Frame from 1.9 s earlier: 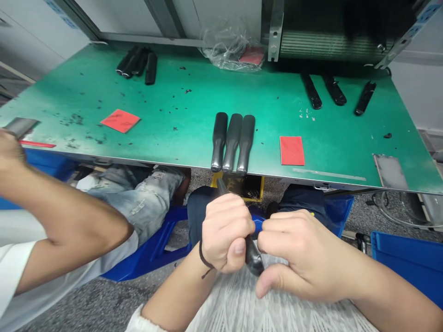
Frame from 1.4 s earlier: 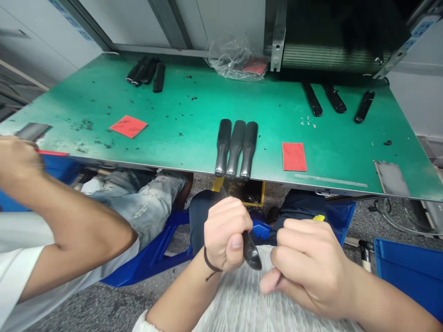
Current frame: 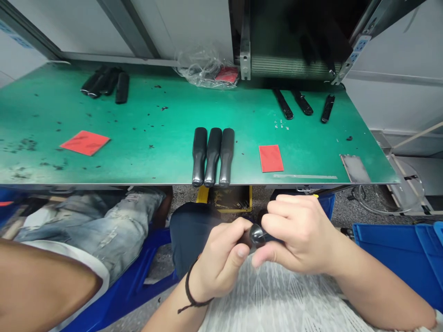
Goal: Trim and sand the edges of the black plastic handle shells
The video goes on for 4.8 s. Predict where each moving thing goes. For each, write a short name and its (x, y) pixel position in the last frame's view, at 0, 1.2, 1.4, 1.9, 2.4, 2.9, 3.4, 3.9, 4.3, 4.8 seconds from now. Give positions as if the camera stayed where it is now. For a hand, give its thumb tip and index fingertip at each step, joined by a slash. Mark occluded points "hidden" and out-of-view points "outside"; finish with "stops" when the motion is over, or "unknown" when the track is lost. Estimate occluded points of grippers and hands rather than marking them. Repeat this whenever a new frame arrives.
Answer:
black plastic handle shell: (252, 239) (242, 261) (243, 261) (245, 259) (242, 256) (239, 250) (233, 246) (225, 241) (213, 223) (203, 214)
yellow utility knife: (291, 217) (286, 199) (286, 200) (288, 201) (285, 212) (281, 223) (277, 233) (273, 239) (271, 244) (275, 242)
left hand: (250, 254)/(251, 250) (240, 212)/(252, 229) (240, 212)/(253, 229) (242, 208)/(256, 223) (242, 201)/(254, 215) (233, 197)/(246, 214) (222, 196)/(236, 208) (216, 186)/(229, 199) (197, 169)/(214, 183) (174, 167)/(194, 178)
right hand: (248, 265)/(280, 240) (245, 233)/(264, 207) (240, 236)/(267, 211) (242, 229)/(268, 214) (241, 238)/(262, 223) (236, 268)/(259, 236) (235, 267)/(257, 247) (230, 281)/(255, 256) (225, 299)/(252, 263) (229, 277)/(251, 257)

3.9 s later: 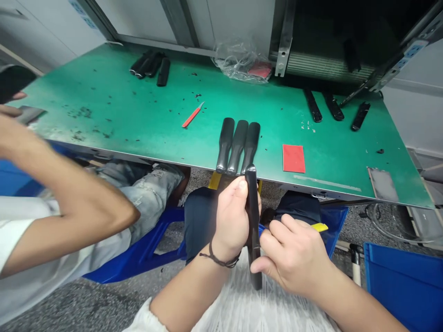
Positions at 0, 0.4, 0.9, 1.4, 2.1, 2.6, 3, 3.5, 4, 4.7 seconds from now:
black plastic handle shell: (253, 228) (243, 209) (233, 199) (226, 196) (226, 198) (227, 195) (271, 183) (299, 180) (267, 145) (264, 151)
black plastic handle shell: (354, 94) (354, 94) (354, 94) (354, 94) (354, 94) (354, 94) (354, 94) (354, 94) (354, 94) (416, 128)
yellow utility knife: (293, 237) (289, 241) (294, 241) (289, 245) (283, 221) (276, 229) (307, 222) (344, 204) (372, 131) (357, 168)
left hand: (247, 175)/(255, 191) (233, 156)/(243, 172) (211, 151)/(227, 164) (198, 159)/(213, 165) (197, 160)/(214, 166) (193, 162)/(208, 169) (252, 169)/(242, 155) (275, 188)/(288, 169) (269, 155)/(260, 146) (311, 163)/(306, 165)
right hand: (250, 266)/(270, 250) (243, 282)/(266, 256) (246, 263)/(266, 250) (259, 249)/(269, 244) (263, 216)/(271, 227) (254, 243)/(253, 229) (290, 219)/(290, 225) (344, 176)/(327, 187) (354, 126)/(360, 123) (346, 159)/(342, 165)

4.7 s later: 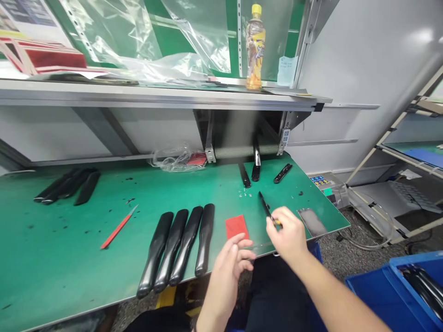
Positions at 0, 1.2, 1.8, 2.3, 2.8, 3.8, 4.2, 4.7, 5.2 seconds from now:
black plastic handle shell: (268, 210) (231, 312) outside outside outside outside outside outside outside
yellow utility knife: (280, 222) (256, 328) outside (227, 313) (245, 327) (225, 312) outside outside (218, 313)
left hand: (237, 242)/(242, 237) (227, 310)/(232, 281) (157, 331)/(180, 315) outside outside outside outside outside outside/(150, 296)
right hand: (269, 219)/(270, 224) outside outside (217, 311)/(206, 291) outside (204, 330)/outside outside outside (206, 326)/(200, 308)

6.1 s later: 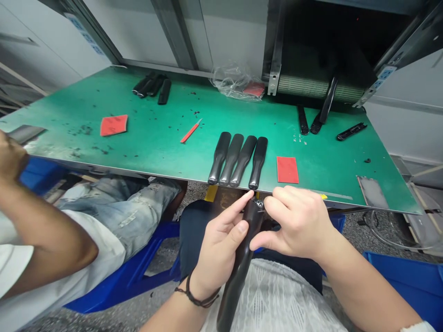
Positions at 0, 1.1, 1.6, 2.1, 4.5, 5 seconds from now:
black plastic handle shell: (242, 263) (240, 259) (238, 256) (238, 252) (246, 233) (260, 239)
yellow utility knife: (296, 201) (283, 229) (279, 239) (279, 246) hidden (288, 229)
left hand: (247, 219)/(250, 194) (243, 200)/(245, 181) (240, 195)/(244, 177) (242, 192)/(244, 174) (209, 212)/(206, 200) (256, 234)/(254, 239)
right hand: (245, 239)/(274, 220) (232, 273)/(259, 242) (226, 291)/(256, 253) (230, 289)/(256, 258) unknown

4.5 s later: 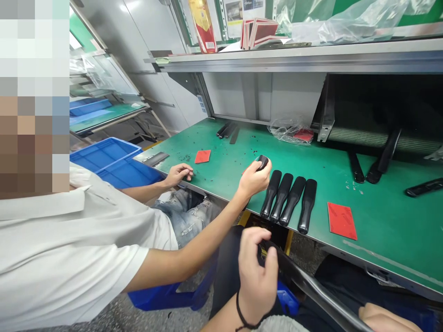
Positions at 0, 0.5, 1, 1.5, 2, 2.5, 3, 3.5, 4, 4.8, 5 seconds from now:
black plastic handle shell: (308, 286) (320, 300) (308, 294) (313, 300) (312, 295) (316, 294) (320, 315) (317, 304) (326, 289) (324, 310) (322, 301)
yellow utility knife: hidden (354, 300) (354, 312) (354, 309) (365, 300) (367, 300) (360, 326) (372, 315) (365, 311) (377, 308) (383, 309)
left hand: (270, 249)/(270, 237) (319, 291)/(311, 296) (302, 277)/(300, 290) (311, 282)/(304, 294) (306, 275)/(303, 292) (307, 269)/(309, 297) (319, 299)/(311, 310) (312, 282)/(308, 298) (328, 302)/(319, 306) (328, 313)/(321, 326) (324, 302)/(321, 317)

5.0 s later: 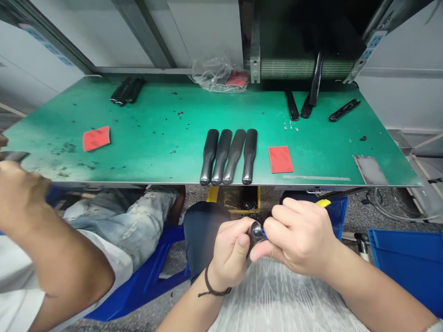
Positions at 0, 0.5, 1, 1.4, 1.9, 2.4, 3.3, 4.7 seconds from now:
black plastic handle shell: (253, 235) (249, 255) (250, 254) (251, 255) (250, 254) (249, 246) (247, 242) (228, 203)
yellow utility knife: (298, 218) (288, 210) (293, 205) (297, 207) (292, 219) (287, 229) (288, 235) (293, 238)
left hand: (248, 238)/(257, 246) (241, 212)/(256, 235) (248, 217)/(253, 242) (247, 211)/(261, 230) (241, 202)/(251, 226) (233, 193)/(250, 217) (231, 183)/(248, 206) (193, 159)/(215, 174)
right hand: (247, 252)/(278, 239) (256, 227)/(266, 213) (249, 233)/(275, 224) (249, 232)/(273, 217) (246, 248)/(267, 228) (243, 270)/(267, 242) (245, 265)/(268, 247) (245, 260)/(269, 249)

